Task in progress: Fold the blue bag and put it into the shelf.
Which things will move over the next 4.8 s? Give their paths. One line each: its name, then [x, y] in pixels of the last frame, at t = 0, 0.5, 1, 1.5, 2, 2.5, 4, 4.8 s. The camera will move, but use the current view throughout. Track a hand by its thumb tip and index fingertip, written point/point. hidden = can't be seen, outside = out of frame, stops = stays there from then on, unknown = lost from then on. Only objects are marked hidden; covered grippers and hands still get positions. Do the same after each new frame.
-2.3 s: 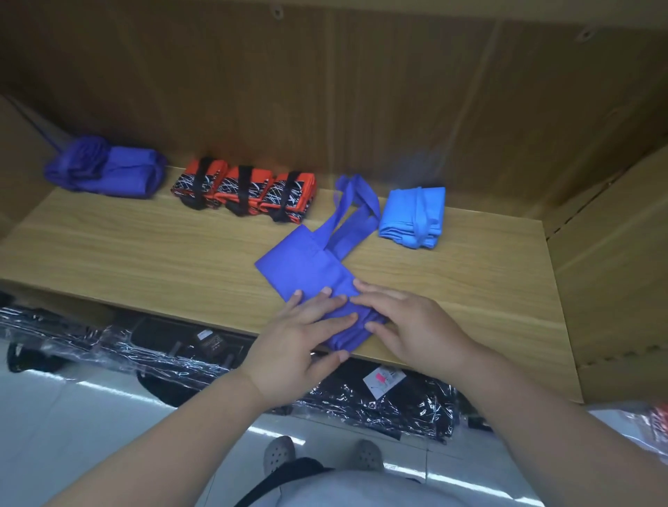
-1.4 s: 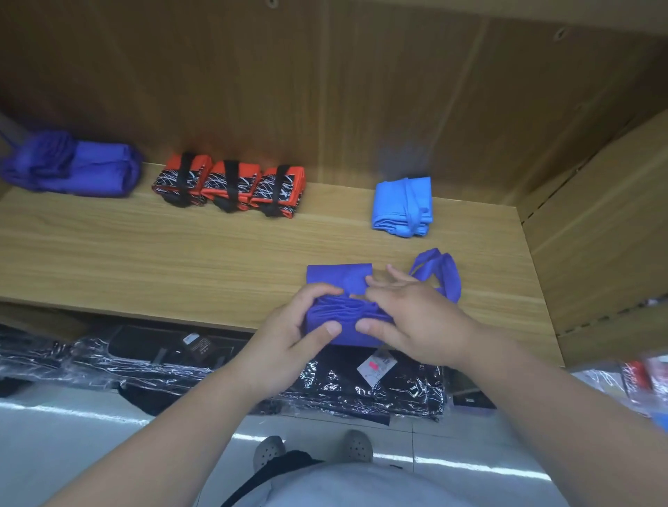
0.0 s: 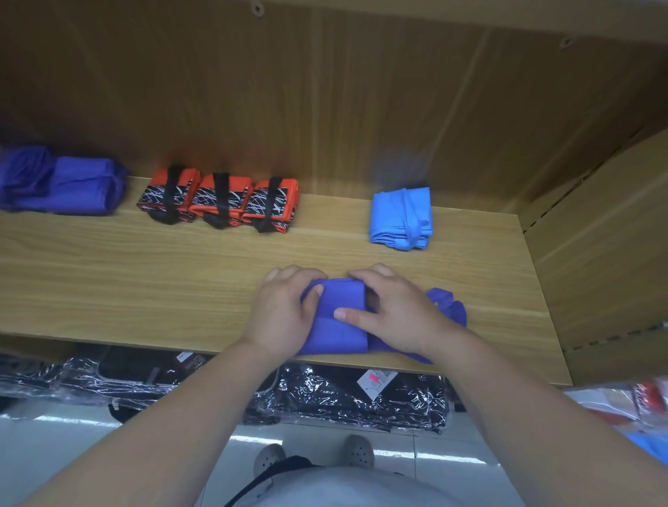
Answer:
purple-blue fabric tote bag: [336, 316] [333, 320] [339, 309] [333, 303] [330, 312] [319, 285] [329, 297] [358, 329]
left hand: [317, 287]/[322, 282] [327, 300]/[318, 271] [326, 272]/[328, 256] [323, 263]/[320, 261] [313, 270]/[310, 265] [305, 237]/[297, 232] [322, 253]/[315, 239] [361, 279]/[362, 263]
right hand: [337, 310]/[346, 274] [328, 317]/[349, 300] [355, 273]/[345, 266] [371, 317]/[376, 276] [465, 306]/[464, 299] [425, 257]/[362, 309] [408, 285]/[391, 266] [364, 327]/[383, 319]

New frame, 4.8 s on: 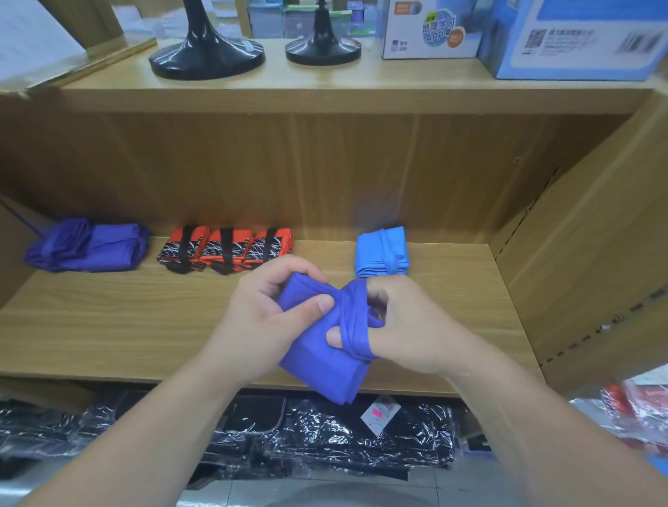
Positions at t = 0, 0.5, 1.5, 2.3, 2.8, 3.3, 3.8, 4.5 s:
purple-blue fabric tote bag: [326, 340] [324, 307] [344, 334] [356, 318] [362, 316] [350, 319] [226, 322] [6, 333]
left hand: [328, 300]/[325, 286] [317, 282]/[322, 272] [348, 312]/[339, 310] [335, 300]/[334, 290] [355, 332]/[346, 304] [340, 337]/[335, 303] [250, 337]/[246, 302] [52, 324]/[85, 294]
right hand: [329, 337]/[346, 331] [330, 313]/[334, 294] [353, 326]/[350, 284] [356, 303]/[351, 285] [375, 323]/[364, 313] [361, 306]/[372, 310] [262, 309]/[259, 311] [51, 299]/[91, 291]

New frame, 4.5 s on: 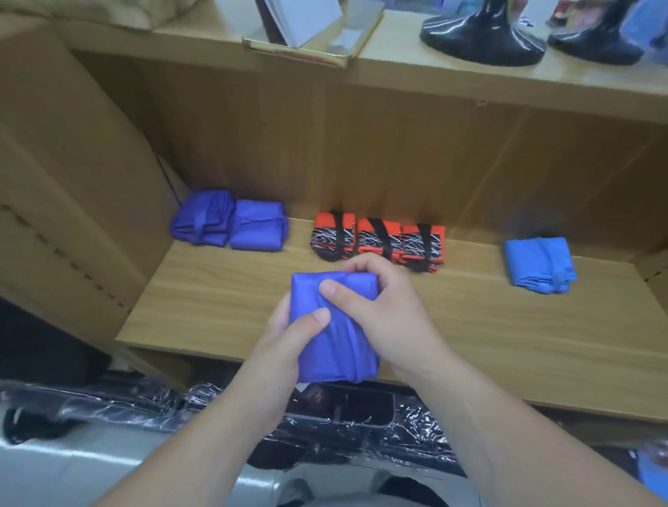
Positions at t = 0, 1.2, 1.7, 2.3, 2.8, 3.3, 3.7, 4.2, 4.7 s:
purple-blue fabric tote bag: [334, 328] [187, 266] [178, 261] [181, 269] stops
left hand: [336, 318]/[340, 285] [186, 291]/[185, 279] [175, 309]/[180, 278] [353, 366]/[356, 332] outside outside outside outside outside
right hand: [320, 289]/[339, 283] [200, 301]/[205, 263] [197, 298]/[212, 261] [422, 400]/[430, 382] outside outside outside outside outside

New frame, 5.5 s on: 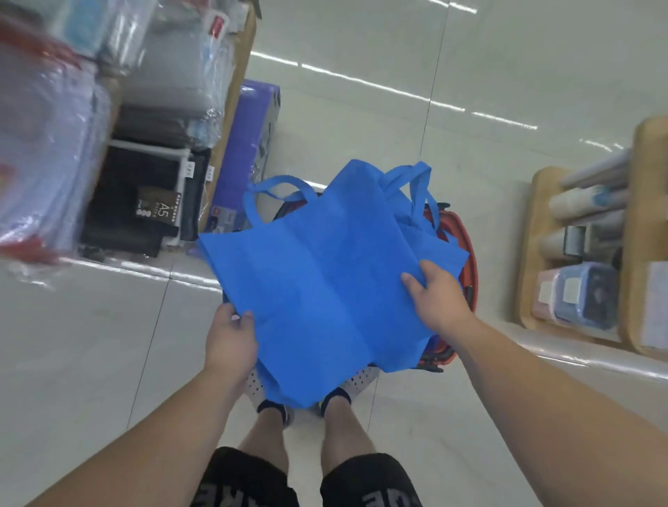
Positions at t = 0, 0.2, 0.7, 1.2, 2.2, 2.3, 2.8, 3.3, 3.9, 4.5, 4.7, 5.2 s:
bright blue fabric tote bag: [318, 287] [341, 315] outside hidden hidden hidden hidden hidden hidden hidden hidden hidden
right hand: [404, 270]/[413, 284] [444, 309]/[451, 328] outside unknown

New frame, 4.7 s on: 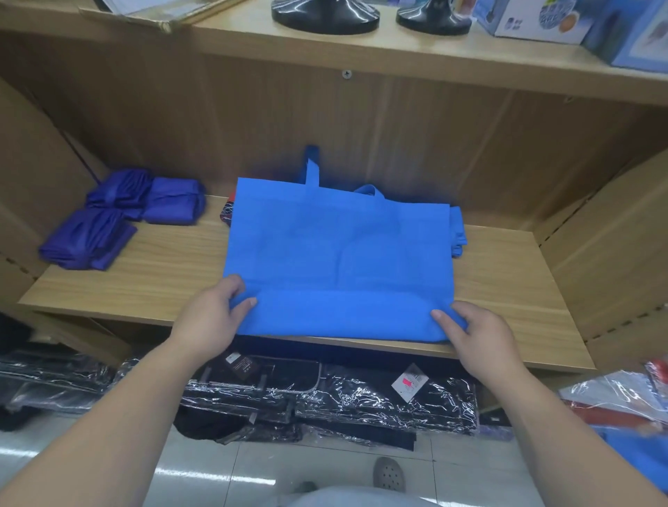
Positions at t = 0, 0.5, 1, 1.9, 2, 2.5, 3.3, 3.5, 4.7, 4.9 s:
bright blue fabric tote bag: [340, 264] [344, 264] [341, 268] [345, 276] [344, 297] [347, 298] [347, 301] [349, 298] [347, 298] [344, 302]
left hand: [251, 299]/[234, 305] [263, 288]/[232, 281] [247, 302]/[249, 310] [243, 294]/[240, 286] [239, 288]/[237, 279] [257, 293]/[244, 286] [249, 339]/[255, 310] [246, 312]/[250, 303] [268, 286]/[232, 278] [267, 297]/[234, 295]
right hand: [435, 312]/[464, 334] [431, 317]/[435, 307] [437, 330]/[422, 318] [447, 331]/[452, 327] [446, 327]/[451, 324] [440, 326]/[444, 312] [458, 354]/[445, 321] [460, 334]/[460, 326] [344, 336]/[336, 295] [341, 345]/[335, 301]

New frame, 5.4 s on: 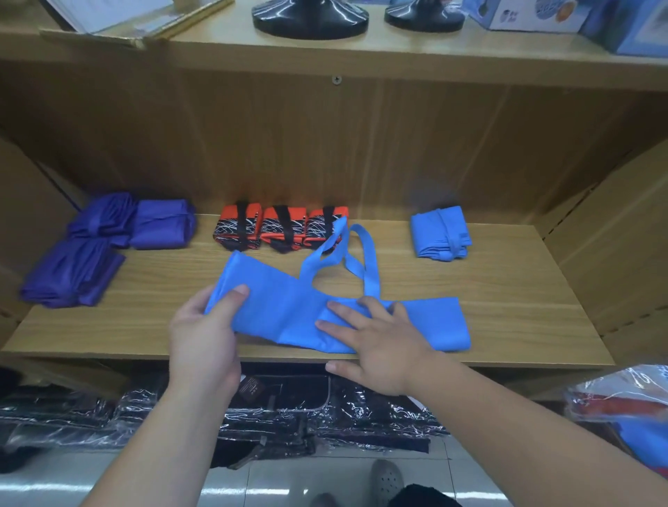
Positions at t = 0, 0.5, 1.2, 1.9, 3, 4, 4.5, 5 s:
bright blue fabric tote bag: [336, 319] [364, 299] [376, 301] [393, 314] [381, 322] [404, 307] [380, 289] [388, 288]
left hand: [245, 286]/[241, 282] [319, 245]/[324, 239] [443, 358]/[421, 312] [398, 330]/[400, 318] [379, 299]/[354, 295] [410, 285]/[396, 282] [378, 268]/[369, 264] [369, 270]/[361, 265]
right hand: [329, 365]/[318, 319] [433, 335]/[417, 316] [448, 334]/[425, 305] [413, 354]/[414, 330] [379, 297]/[382, 293] [411, 280]/[422, 287] [456, 296]/[476, 308] [512, 295]/[510, 285]

